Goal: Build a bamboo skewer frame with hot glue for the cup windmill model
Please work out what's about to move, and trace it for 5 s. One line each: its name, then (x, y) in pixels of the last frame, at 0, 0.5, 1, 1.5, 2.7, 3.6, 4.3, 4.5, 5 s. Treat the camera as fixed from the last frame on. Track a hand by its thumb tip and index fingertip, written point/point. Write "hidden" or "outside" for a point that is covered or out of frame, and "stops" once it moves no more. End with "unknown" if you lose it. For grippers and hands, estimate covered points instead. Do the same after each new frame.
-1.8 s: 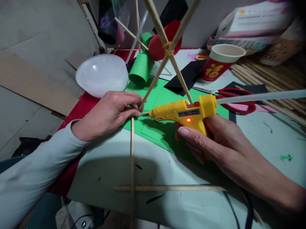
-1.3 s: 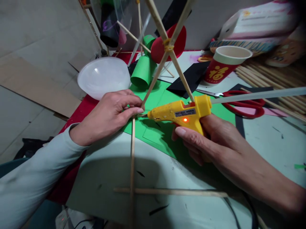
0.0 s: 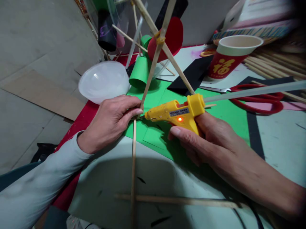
yellow hot glue gun: (178, 113) (178, 112) (176, 111) (177, 111) (178, 113) (176, 111) (175, 112) (175, 112) (191, 112)
bamboo skewer frame: (147, 90) (147, 90) (147, 92) (145, 95) (140, 94) (141, 92) (141, 93) stops
right hand: (173, 122)/(193, 137) (170, 123)/(189, 138) (168, 125)/(180, 133) (172, 123)/(186, 136) (170, 124)/(189, 138) (169, 123)/(188, 135) (167, 124)/(187, 135) (167, 123)/(187, 135) (181, 126)/(197, 138)

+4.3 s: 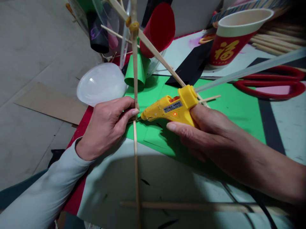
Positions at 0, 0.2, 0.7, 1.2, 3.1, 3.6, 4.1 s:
yellow hot glue gun: (174, 108) (173, 108) (190, 106) hidden hidden hidden hidden
bamboo skewer frame: (136, 92) (136, 92) (138, 94) (164, 112) hidden hidden (194, 103)
right hand: (165, 122)/(189, 132) (166, 121)/(188, 132) (180, 123)/(199, 135) unknown

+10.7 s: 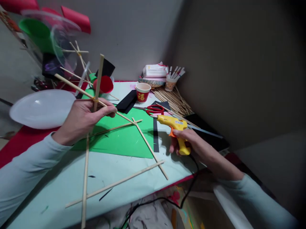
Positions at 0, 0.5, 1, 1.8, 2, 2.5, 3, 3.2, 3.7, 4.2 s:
yellow hot glue gun: (177, 125) (160, 117) stops
bamboo skewer frame: (114, 129) (112, 130) (113, 130) (109, 128) (107, 131) (96, 142) (118, 148) (123, 150) (125, 153) (113, 146)
left hand: (118, 108)/(116, 112) (117, 116)/(116, 113) (105, 124)/(106, 124) (99, 125)/(103, 127) (94, 128)/(99, 131) (34, 147)/(43, 132) (73, 223)/(105, 204) outside/(96, 214) (50, 221)/(86, 211) outside/(95, 221)
right hand: (172, 130)/(173, 148) (156, 119)/(164, 131) (138, 121)/(138, 116) (101, 110)/(105, 109) (83, 116)/(84, 109) (72, 111)/(94, 116) (117, 110)/(126, 118) (125, 120)/(132, 125) (127, 126)/(138, 131) (95, 104)/(110, 112)

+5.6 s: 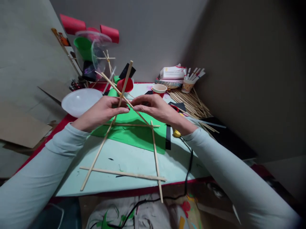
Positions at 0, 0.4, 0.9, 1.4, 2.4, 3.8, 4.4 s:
bamboo skewer frame: (131, 125) (131, 125) (131, 125) (132, 126) (151, 127) (154, 130) (131, 125)
left hand: (134, 111)/(134, 109) (132, 109)/(131, 109) (132, 111)/(134, 112) (129, 114)/(126, 106) (152, 121)/(149, 124) (154, 123)/(155, 124) (103, 120)/(106, 117)
right hand: (133, 110)/(131, 110) (149, 123)/(147, 124) (149, 125)/(147, 125) (149, 124)/(147, 125) (154, 130)/(155, 132) (154, 129)/(155, 131) (156, 125)/(152, 124)

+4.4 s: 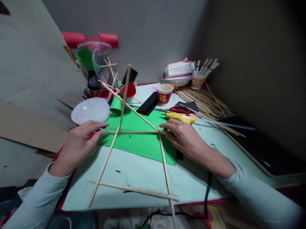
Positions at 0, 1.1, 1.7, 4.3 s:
bamboo skewer frame: (136, 132) (134, 132) (130, 132) (108, 103)
left hand: (107, 130)/(110, 126) (113, 132)/(112, 134) (106, 137)/(102, 142) (88, 114)/(88, 119)
right hand: (164, 131)/(160, 129) (163, 126)/(160, 132) (159, 124)/(156, 129) outside

